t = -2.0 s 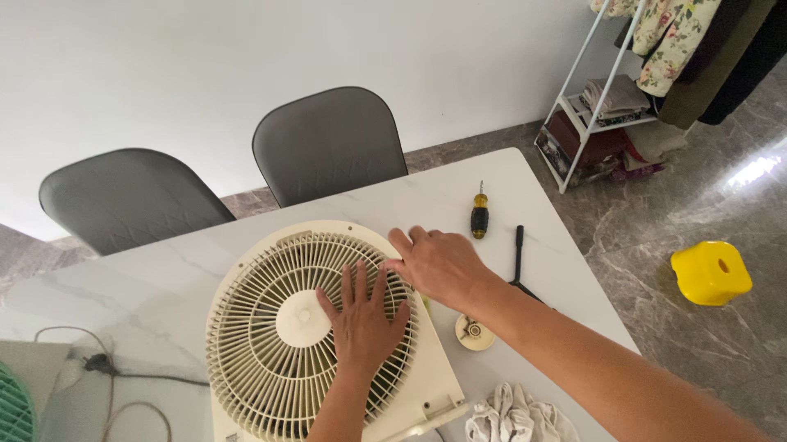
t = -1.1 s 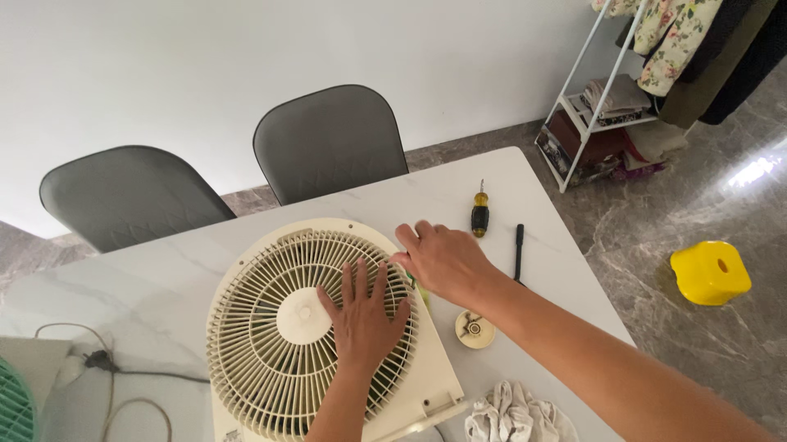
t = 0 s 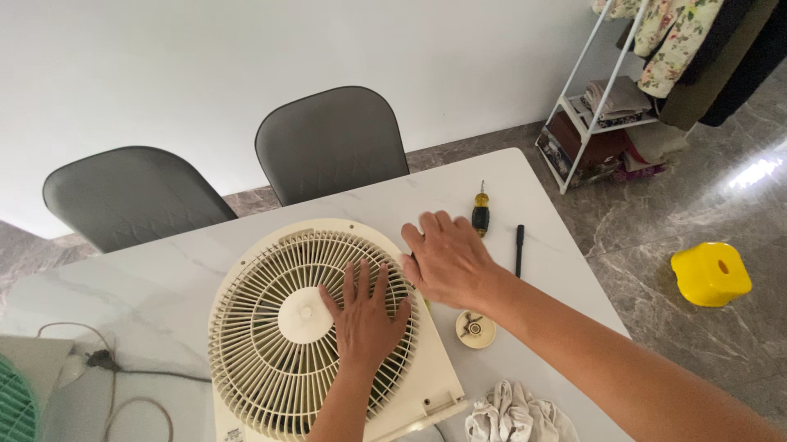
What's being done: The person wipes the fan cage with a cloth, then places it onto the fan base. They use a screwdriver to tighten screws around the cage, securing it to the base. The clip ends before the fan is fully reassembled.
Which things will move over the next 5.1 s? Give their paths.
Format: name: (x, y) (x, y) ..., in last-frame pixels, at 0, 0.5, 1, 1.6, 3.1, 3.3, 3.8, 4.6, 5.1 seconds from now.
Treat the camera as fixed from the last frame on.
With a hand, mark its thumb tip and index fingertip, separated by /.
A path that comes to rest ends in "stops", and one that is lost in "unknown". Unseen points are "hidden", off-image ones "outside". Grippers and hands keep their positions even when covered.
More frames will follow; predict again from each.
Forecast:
green and black screwdriver: hidden hidden hidden (406, 267) (415, 261) (407, 262) (440, 206) (542, 280) (541, 278)
left hand: (405, 303)/(381, 263) (403, 298)/(380, 265) (405, 309)/(395, 274) (415, 285)/(398, 261) (388, 294)/(383, 255) (387, 294)/(384, 256) (388, 286)/(385, 253) (444, 322)/(442, 322) (456, 319)/(452, 317)
right hand: (408, 259)/(417, 239) (403, 261)/(407, 234) (406, 268)/(410, 246) (387, 273)/(397, 248) (417, 268)/(406, 244) (403, 273)/(401, 254) (454, 210)/(456, 185) (563, 267)/(568, 251) (560, 268)/(564, 252)

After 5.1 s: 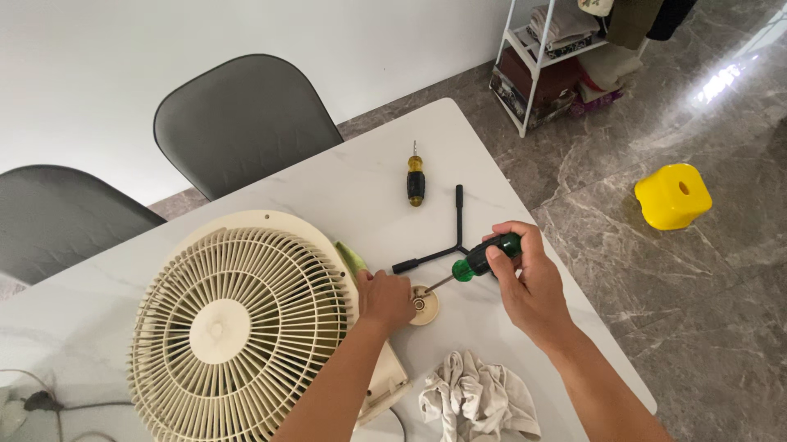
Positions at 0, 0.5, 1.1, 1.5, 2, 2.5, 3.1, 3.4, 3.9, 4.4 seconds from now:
green and black screwdriver: (473, 264) (475, 255) (476, 255) (436, 299) (413, 342) (406, 351) (440, 323) (454, 322) (420, 346) (367, 375)
small metal screw: hidden hidden (407, 280) (364, 350) (355, 387) (353, 394) (357, 391) (380, 371) (355, 408) (325, 419)
left hand: (407, 305)/(404, 304) (421, 291)/(417, 295) (407, 287)/(400, 280) (362, 357)/(364, 350) (353, 402)/(358, 392) (351, 404)/(357, 396) (354, 399)/(361, 390) (333, 387)/(349, 378) (343, 415)/(352, 378) (339, 417)/(350, 377)
right hand: (491, 251)/(496, 231) (494, 242)/(498, 226) (503, 239)/(506, 221) (475, 261)/(470, 247) (449, 305)/(443, 290) (437, 314)/(433, 300) (471, 287)/(466, 276) (487, 293)/(481, 285) (442, 310)/(444, 293) (378, 356)/(386, 328)

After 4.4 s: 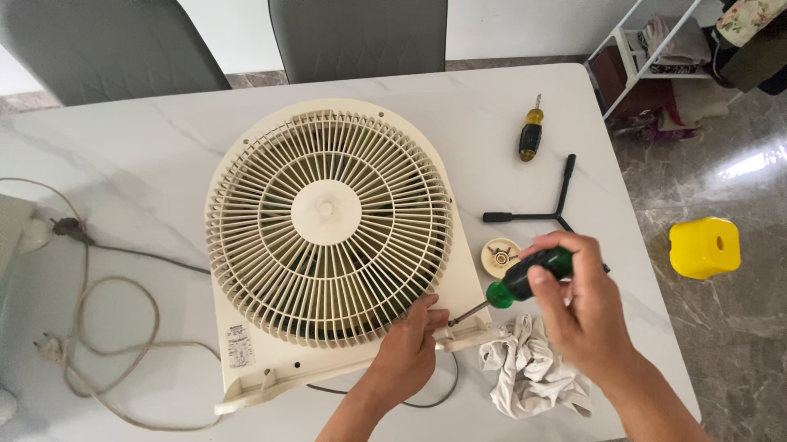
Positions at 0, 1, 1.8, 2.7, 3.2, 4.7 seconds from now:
green and black screwdriver: (510, 287) (485, 331) (478, 332) (489, 317) (500, 287) (507, 298)
left hand: (419, 337)/(434, 302) (428, 338)/(442, 299) (429, 328)/(451, 295) (483, 333)/(474, 280) (505, 307)/(485, 261) (512, 312)/(489, 256)
right hand: (535, 269)/(543, 245) (499, 353)/(495, 321) (488, 357)/(480, 318) (519, 328)/(503, 282) (494, 301)/(520, 266) (512, 329)/(494, 287)

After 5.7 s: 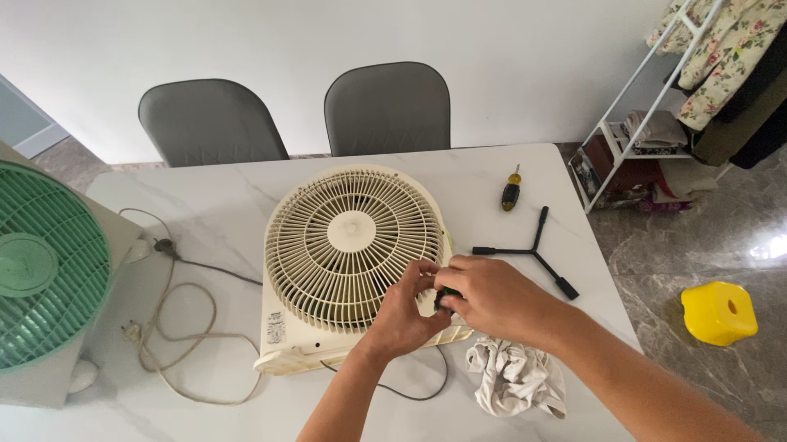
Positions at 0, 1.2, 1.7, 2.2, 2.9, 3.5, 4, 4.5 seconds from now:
green and black screwdriver: (444, 298) (445, 294) (441, 292) (450, 291) (533, 246) (551, 223) (548, 214) (430, 210)
small metal screw: hidden hidden hidden hidden hidden hidden (464, 238) (333, 232)
left hand: (449, 311)/(439, 271) (452, 313)/(440, 262) (442, 309)/(442, 267) (402, 306)/(407, 262) (441, 265)/(445, 263) (464, 275)/(461, 277) (465, 238)/(466, 240) (321, 229)/(327, 224)
right hand: (441, 306)/(443, 296) (443, 302)/(447, 287) (439, 296)/(444, 282) (435, 291)/(447, 279) (574, 224)/(569, 232) (576, 207)/(569, 213) (590, 196)/(578, 199) (482, 191)/(469, 190)

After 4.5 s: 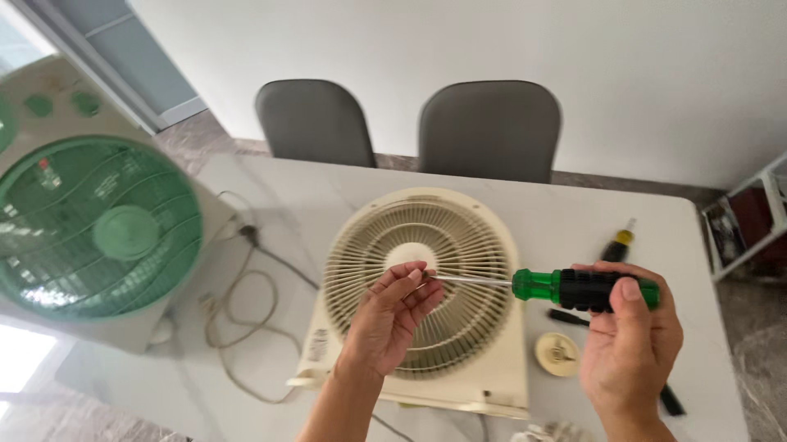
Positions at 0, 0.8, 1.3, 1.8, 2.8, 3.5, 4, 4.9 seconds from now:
green and black screwdriver: (547, 286) (370, 291) (404, 284) (404, 315) (325, 349) (312, 343) stops
small metal screw: (425, 277) (304, 280) (310, 297) (336, 349) (305, 356) hidden hidden hidden
left hand: (414, 272)/(420, 266) (294, 282)/(302, 276) (295, 295)/(311, 291) (321, 311)/(342, 321) (336, 320)/(353, 326) (314, 369)/(319, 338) (321, 369)/(330, 335) (314, 379)/(329, 336)
right hand: (629, 285)/(608, 275) (410, 293)/(416, 279) (447, 266)/(439, 266) (434, 288)/(430, 287) (318, 362)/(326, 343) (290, 352)/(312, 330) (295, 356)/(329, 330) (287, 357)/(318, 334)

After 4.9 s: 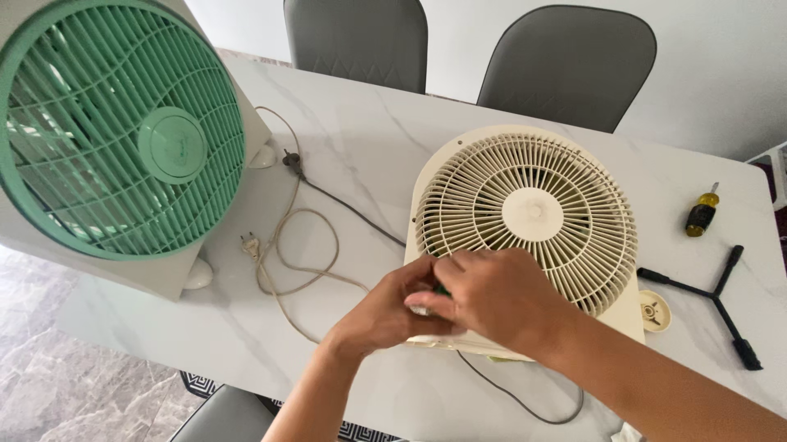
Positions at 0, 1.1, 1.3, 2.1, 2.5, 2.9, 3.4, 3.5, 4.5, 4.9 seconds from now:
green and black screwdriver: (439, 292) (435, 297) (436, 295) (445, 292) (443, 291) (441, 305) (444, 303) (446, 305) (477, 263) (749, 251)
left hand: (455, 331)/(457, 284) (451, 322)/(456, 275) (454, 327)/(451, 276) (454, 327)/(467, 282) (447, 326)/(457, 282) (429, 335)/(448, 291) (434, 339)/(439, 302) (432, 340)/(439, 305) (435, 337)/(431, 295) (578, 271)/(571, 261)
right hand: (424, 307)/(449, 282) (428, 320)/(427, 277) (440, 310)/(441, 281) (428, 313)/(448, 281) (428, 306)/(444, 279) (440, 324)/(441, 294) (430, 290)/(440, 264) (439, 294)/(438, 278) (481, 259)/(494, 233) outside

